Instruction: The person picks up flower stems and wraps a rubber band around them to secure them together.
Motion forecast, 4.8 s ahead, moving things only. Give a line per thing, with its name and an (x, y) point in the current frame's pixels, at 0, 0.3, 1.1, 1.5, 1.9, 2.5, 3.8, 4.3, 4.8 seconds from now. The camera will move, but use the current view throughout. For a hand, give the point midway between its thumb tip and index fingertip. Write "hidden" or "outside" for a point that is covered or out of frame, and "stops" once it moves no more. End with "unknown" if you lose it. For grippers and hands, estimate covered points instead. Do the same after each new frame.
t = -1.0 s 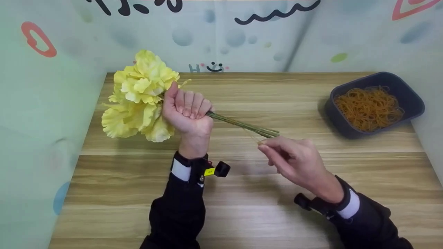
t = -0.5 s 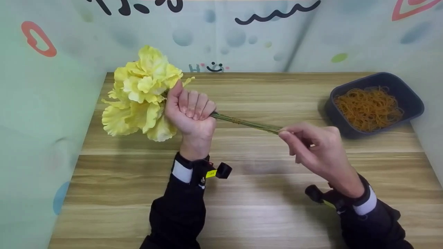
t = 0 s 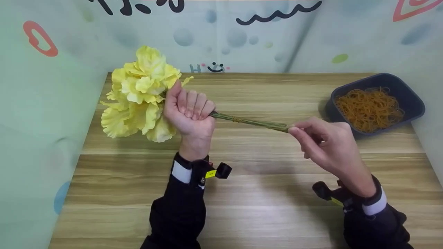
bunch of yellow flowers: (154, 100) (154, 100) (157, 98) (158, 97) (158, 97) (160, 96) (171, 94) (191, 95) (194, 97)
orange rubber band: (253, 122) (252, 122) (254, 122) (253, 123) (253, 125) (252, 124) (257, 134) (264, 143) (267, 145)
left hand: (178, 93) (178, 93) (180, 92) (181, 92) (180, 92) (181, 91) (192, 91) (214, 96) (219, 98)
right hand: (290, 128) (291, 126) (292, 121) (292, 124) (289, 128) (288, 123) (281, 131) (272, 135) (270, 138)

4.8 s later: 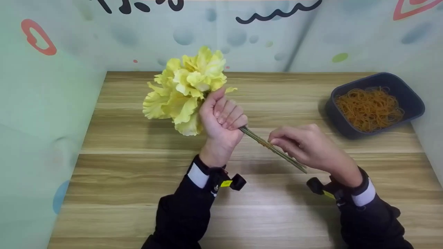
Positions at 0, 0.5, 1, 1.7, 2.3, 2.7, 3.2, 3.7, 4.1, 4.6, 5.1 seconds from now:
bunch of yellow flowers: (194, 96) (185, 97) (187, 98) (194, 98) (205, 90) (227, 73) (248, 69) (256, 82) (253, 95) (252, 104) (252, 105)
orange rubber band: (267, 145) (264, 137) (263, 138) (263, 139) (267, 139) (274, 134) (264, 144) (259, 149) (258, 154) (258, 159) (258, 159)
left hand: (218, 97) (212, 96) (214, 97) (220, 97) (233, 90) (254, 97) (256, 102) (256, 111) (254, 120) (252, 123) (252, 126)
right hand: (270, 137) (273, 121) (262, 124) (264, 142) (266, 143) (271, 138) (260, 148) (256, 153) (255, 157) (257, 162) (257, 163)

